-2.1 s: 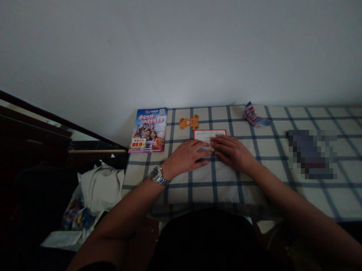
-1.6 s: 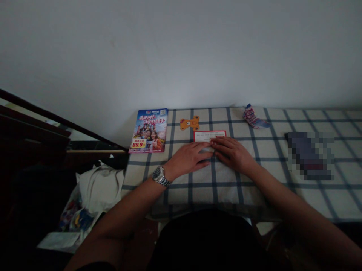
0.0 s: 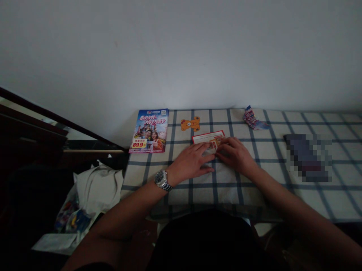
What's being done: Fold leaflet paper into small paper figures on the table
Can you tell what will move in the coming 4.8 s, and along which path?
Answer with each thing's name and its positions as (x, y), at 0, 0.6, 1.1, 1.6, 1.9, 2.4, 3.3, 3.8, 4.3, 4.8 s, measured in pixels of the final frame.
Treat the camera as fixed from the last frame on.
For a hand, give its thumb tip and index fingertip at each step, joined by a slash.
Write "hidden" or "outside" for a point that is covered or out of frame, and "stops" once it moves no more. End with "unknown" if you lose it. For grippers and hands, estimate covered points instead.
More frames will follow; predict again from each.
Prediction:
left hand: (213, 170)/(215, 157) (214, 171)/(214, 158) (214, 171)/(214, 158) (214, 171)/(214, 158) (214, 171)/(213, 158) (214, 171)/(214, 158) (212, 164)/(214, 149) (212, 165)/(214, 150) (213, 169)/(215, 156) (212, 169)/(216, 156)
right hand: (218, 153)/(217, 152) (217, 153)/(218, 154) (217, 152)/(218, 154) (218, 151)/(218, 153) (219, 149)/(219, 151) (226, 137)/(227, 139) (215, 153)/(215, 151) (216, 156)/(214, 152) (221, 149)/(220, 148) (225, 137)/(226, 140)

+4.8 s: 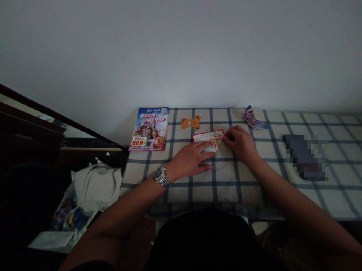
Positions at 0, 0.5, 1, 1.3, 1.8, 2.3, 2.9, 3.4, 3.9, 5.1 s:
right hand: (225, 137)/(225, 139) (224, 139)/(224, 140) (225, 134)/(225, 136) (218, 150)/(213, 144) (219, 157)/(214, 142) (230, 148)/(224, 134) (216, 157)/(212, 140) (217, 156)/(217, 136) (219, 161)/(213, 144) (228, 148)/(222, 135)

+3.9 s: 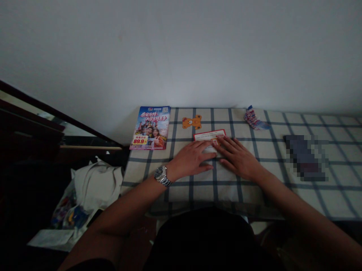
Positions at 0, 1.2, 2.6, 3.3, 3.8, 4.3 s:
left hand: (213, 167)/(216, 156) (212, 168)/(216, 155) (205, 158)/(210, 154) (209, 148)/(210, 141) (210, 144)/(211, 139) (211, 143)/(211, 139)
right hand: (220, 161)/(214, 144) (229, 148)/(223, 135) (217, 154)/(211, 145) (218, 156)/(211, 151) (218, 158)/(213, 156) (218, 159)/(213, 157)

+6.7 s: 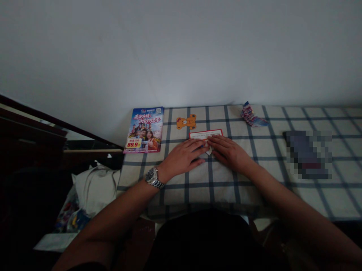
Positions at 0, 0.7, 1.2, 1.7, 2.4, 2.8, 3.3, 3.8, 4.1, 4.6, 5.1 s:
left hand: (205, 162)/(210, 149) (205, 160)/(210, 148) (205, 160)/(209, 149) (205, 161)/(210, 149) (203, 167)/(209, 154) (204, 169)/(210, 156) (202, 167)/(209, 155) (202, 164)/(208, 153) (202, 165)/(207, 153) (195, 157)/(204, 150) (188, 150)/(195, 142)

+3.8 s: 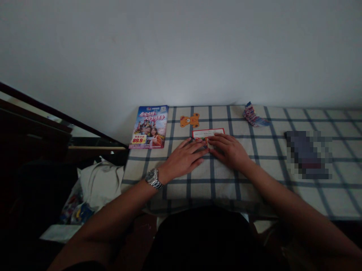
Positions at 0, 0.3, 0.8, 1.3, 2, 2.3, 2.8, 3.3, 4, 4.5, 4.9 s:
left hand: (204, 161)/(210, 151) (204, 162)/(209, 151) (197, 154)/(206, 148) (191, 147)/(198, 140) (197, 153)/(203, 142) (203, 159)/(208, 147) (207, 158)/(210, 146) (207, 155)/(211, 143) stops
right hand: (212, 151)/(207, 143) (211, 151)/(207, 143) (211, 151)/(207, 143) (211, 151)/(207, 144) (211, 152)/(206, 144) (212, 151)/(208, 142) (215, 153)/(210, 146) (219, 150)/(213, 144) (217, 133)/(217, 133) (215, 130)/(215, 130) (214, 135)/(214, 135)

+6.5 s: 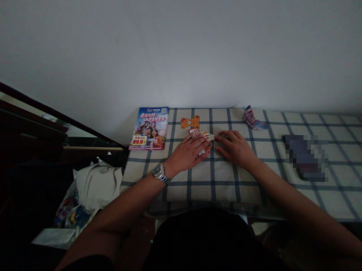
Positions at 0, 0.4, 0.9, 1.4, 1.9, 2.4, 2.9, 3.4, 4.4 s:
right hand: (217, 148)/(213, 138) (215, 156)/(212, 149) (216, 146)/(215, 145) (213, 146)/(213, 146) (217, 131)/(218, 132) (219, 127)/(219, 130) (215, 137)/(214, 129) (215, 138)/(213, 131) (214, 142)/(211, 139)

